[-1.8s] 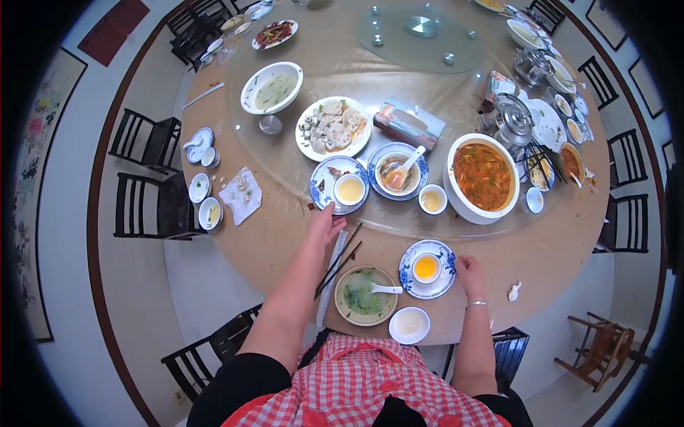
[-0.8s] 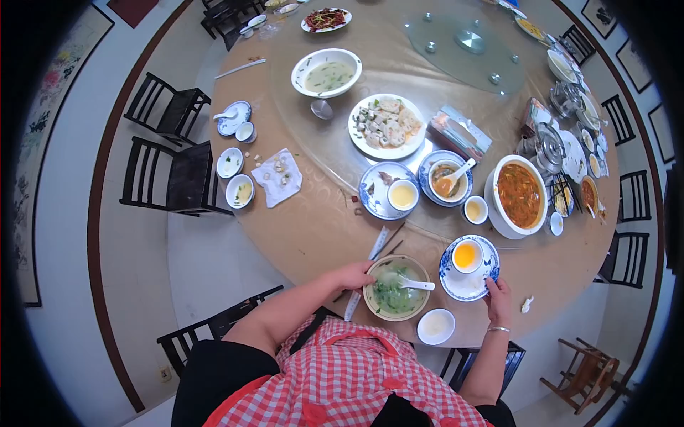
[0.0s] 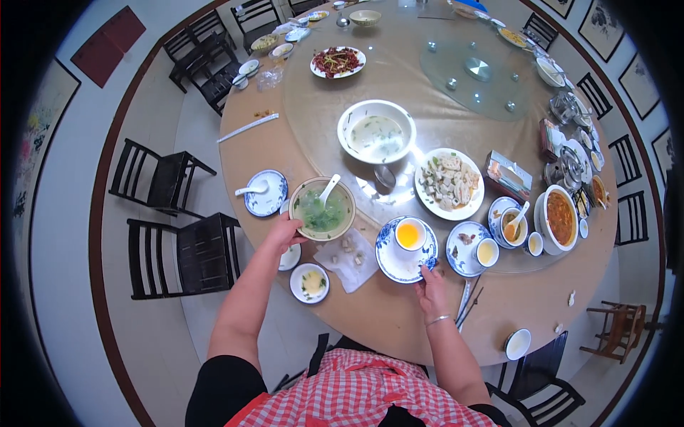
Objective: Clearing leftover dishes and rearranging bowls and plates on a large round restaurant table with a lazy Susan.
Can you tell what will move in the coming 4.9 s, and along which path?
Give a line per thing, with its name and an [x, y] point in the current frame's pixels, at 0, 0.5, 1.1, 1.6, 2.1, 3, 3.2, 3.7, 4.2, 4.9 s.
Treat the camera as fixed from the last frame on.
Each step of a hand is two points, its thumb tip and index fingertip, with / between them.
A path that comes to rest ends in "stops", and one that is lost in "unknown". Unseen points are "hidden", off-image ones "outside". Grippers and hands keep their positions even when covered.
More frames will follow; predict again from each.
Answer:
tan bowl of green vegetable soup with spoon: [323, 208] [325, 170] [321, 146] stops
blue-patterned plate with juice cup: [406, 251] [400, 218] stops
small cup of orange juice: [409, 235] [403, 201] stops
small white bowl: [517, 344] [517, 344] [517, 344] [513, 355] [507, 328] [444, 225] [441, 226] [439, 231] stops
small round metal stand: [385, 177] [385, 177] [385, 177] [385, 177] [402, 179] [230, 229] [222, 253] [227, 234] [198, 206] [273, 168]
small bowl with yellow broth and greens: [310, 283] [310, 283] [310, 283] [310, 283] [310, 283] [310, 283] [310, 283] [310, 283] [325, 277] [360, 177]
left hand: [303, 224]/[305, 216] [312, 190]/[314, 185] [304, 159]/[310, 165] [376, 177]/[370, 180] [389, 172]/[381, 176] [232, 225]/[238, 219] [224, 247]/[228, 243] [233, 230]/[239, 228] [212, 205]/[217, 203] [294, 173]/[301, 183]
right hand: [425, 267]/[422, 263] [416, 239]/[414, 240] [446, 301]/[449, 296] [509, 362]/[508, 362] [506, 339]/[510, 331] [447, 239]/[448, 239] [451, 240]/[448, 241] [337, 300]/[343, 294] [345, 293]/[350, 286] [363, 202]/[363, 205]

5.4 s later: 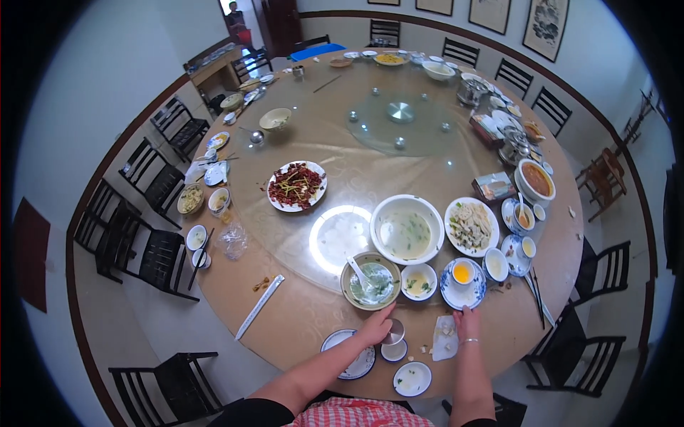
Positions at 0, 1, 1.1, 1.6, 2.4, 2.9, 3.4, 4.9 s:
small round metal stand: [392, 331] [299, 284] [287, 279] [240, 329] [207, 308] [240, 294] [238, 284] [201, 259]
small white bowl with green flecks: [411, 379] [412, 377] [416, 378] [364, 351] [294, 227] stops
blue-rimmed teacup: [394, 349] [394, 349] [394, 349] [394, 349] [394, 349] [405, 350] [322, 285] [309, 245]
blue-patterned plate with white spoon: [348, 354] [348, 354] [348, 354] [348, 354] [348, 354] [348, 354] [348, 354] [269, 269]
left hand: [388, 321]/[392, 302] [289, 281]/[292, 277] [274, 281]/[278, 277] [230, 330]/[234, 325] [203, 308]/[208, 301] [234, 291]/[242, 287] [235, 277]/[243, 277] [200, 246]/[209, 254]
right hand: [465, 305]/[465, 302] [430, 374]/[433, 372] [431, 375]/[433, 370] [391, 348]/[392, 338] [306, 267]/[311, 266] [411, 355]/[416, 355] [337, 296]/[341, 298] [283, 290]/[285, 287]

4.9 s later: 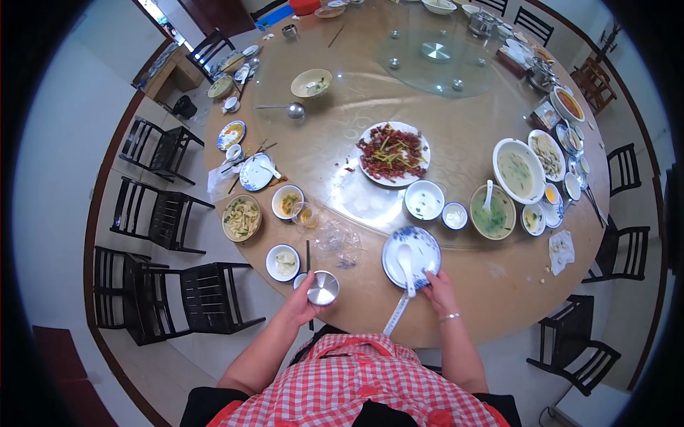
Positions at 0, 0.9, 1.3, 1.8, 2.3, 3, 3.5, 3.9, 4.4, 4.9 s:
small round metal stand: [322, 288] [378, 297] [451, 293] [463, 291] [454, 297] [360, 344] [264, 375] [238, 297] [233, 254] [241, 255]
blue-patterned plate with white spoon: [411, 257] [380, 202] stops
black chopsticks with paper sleeve: [594, 205] [594, 205] [594, 205] [592, 206] [592, 248] [405, 254] [333, 112] stops
blue-rimmed teacup: [301, 283] [301, 283] [301, 283] [301, 283] [301, 283] [301, 283] [301, 283] [318, 285] [319, 206] [322, 170]
pair of black chopsticks: [309, 272] [309, 272] [309, 272] [309, 272] [309, 272] [309, 272] [309, 272] [335, 276] [338, 188] [350, 165]
left hand: [311, 273]/[325, 276] [371, 281]/[382, 286] [458, 291]/[451, 288] [461, 282]/[462, 286] [446, 284]/[453, 286] [340, 334]/[357, 329] [244, 374]/[257, 366] [225, 285]/[236, 286] [240, 233]/[244, 244] [248, 241]/[250, 250]
right hand: [428, 272]/[425, 268] [530, 264]/[529, 264] [593, 227]/[600, 221] [592, 213]/[591, 214] [584, 265]/[585, 264] [416, 273]/[409, 270] [329, 257]/[336, 241] [338, 286]/[343, 276] [355, 218]/[364, 212] [360, 171]/[368, 186]

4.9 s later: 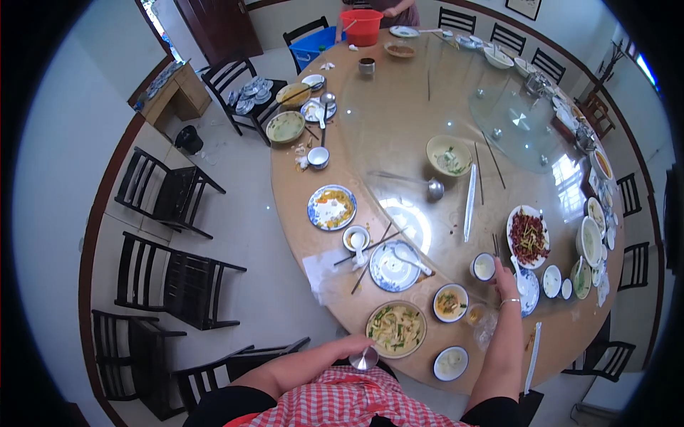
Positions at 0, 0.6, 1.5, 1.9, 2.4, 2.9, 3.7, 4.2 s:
small round metal stand: [363, 358] [356, 330] [340, 188] [357, 167] [364, 172] [314, 225] [326, 242] [330, 158]
tan bowl of noodles and scallions: [395, 329] [408, 303] [381, 161] [388, 144] [402, 141] stops
clear plastic cup of tea: [477, 315] [477, 315] [465, 286] [463, 240] [468, 233] stops
small white bowl with pale leftovers: [450, 363] [450, 363] [450, 363] [450, 363] [441, 365] [430, 252] [434, 195] [434, 195]
small bowl with orange leftovers: [450, 303] [450, 303] [450, 303] [450, 303] [450, 303] [450, 303] [446, 305] [403, 225]
teacup with white spoon: [356, 239] [356, 239] [356, 239] [356, 239] [356, 239] [356, 239] [357, 229] [357, 141]
left hand: [373, 341]/[373, 349] [371, 316]/[371, 323] [350, 173]/[351, 181] [366, 154]/[368, 161] [375, 155]/[376, 165] [335, 218]/[326, 231] [344, 236]/[335, 238] [348, 150]/[344, 157]
right hand: [498, 259]/[497, 270] [509, 321]/[510, 320] [478, 298]/[474, 301] [471, 257]/[467, 262] [435, 382]/[437, 381] [430, 280]/[432, 280] [441, 325]/[444, 327] [407, 267]/[406, 268]

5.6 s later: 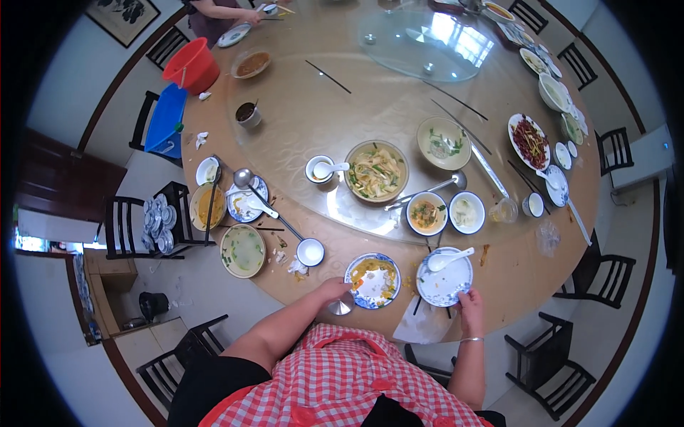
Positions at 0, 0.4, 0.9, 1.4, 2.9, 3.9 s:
small round metal stand: [340, 303] [343, 305] [316, 308] [241, 251] [296, 273] [265, 266]
blue-patterned plate with white spoon: [445, 276] [379, 248] [530, 199] stops
blue-patterned plate with yellow scraps: [372, 281] [375, 286] [356, 302] [277, 227] [332, 262] [289, 241]
pair of black chopsticks: [431, 267] [431, 267] [431, 267] [423, 275] [375, 293] [397, 157]
metal cup of chili sauce: [248, 115] [248, 115] [248, 115] [248, 115] [353, 294] [350, 292]
left hand: [351, 286]/[352, 289] [353, 291]/[355, 290] [329, 299]/[334, 298] [250, 236]/[257, 233] [307, 262]/[311, 262] [271, 251]/[277, 249]
right hand: [460, 292]/[460, 288] [398, 262]/[398, 258] [409, 246]/[428, 240] [429, 291]/[433, 288] [364, 303]/[368, 302] [420, 276]/[426, 272]

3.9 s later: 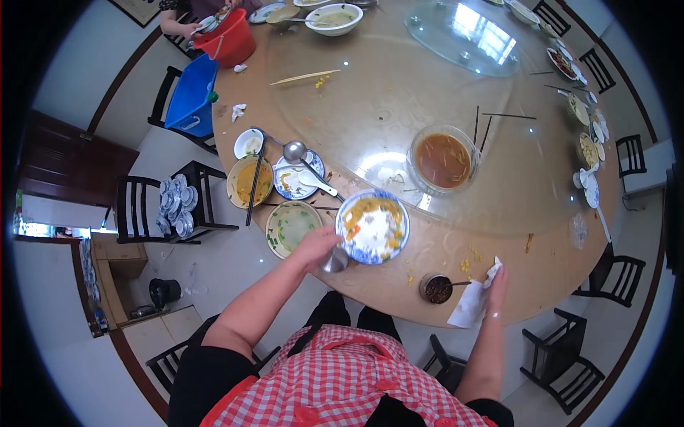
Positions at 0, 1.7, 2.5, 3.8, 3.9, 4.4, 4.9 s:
small round metal stand: [333, 259] [275, 256] [299, 115] [231, 206] [231, 206] [236, 178] [240, 120]
blue-patterned plate with yellow scraps: [372, 226] [371, 136] stops
tan bowl of pale green broth: [294, 230] [306, 228] [320, 87] stops
pair of black chopsticks: [321, 207] [332, 188] [332, 131] [301, 106] stops
tan bowl of orange soup with chopsticks: [250, 181] [250, 181] [250, 181] [252, 183] [254, 183] [259, 151] [257, 89]
blue-patterned plate with spoons: [298, 175] [298, 175] [298, 175] [318, 209] [322, 209] [338, 144] [340, 76]
metal ladle: [307, 163] [307, 163] [307, 163] [319, 179] [323, 179] [334, 131] [339, 60]
left hand: [344, 239]/[349, 236] [287, 238]/[287, 246] [308, 102]/[311, 108] [244, 193]/[255, 192] [245, 192]/[255, 191] [249, 160]/[257, 161] [253, 102]/[256, 108]
right hand: [500, 267]/[502, 263] [360, 222]/[366, 217] [348, 168]/[357, 168] [356, 238]/[357, 239] [360, 241]/[361, 241] [369, 178]/[371, 180] [366, 129]/[377, 135]

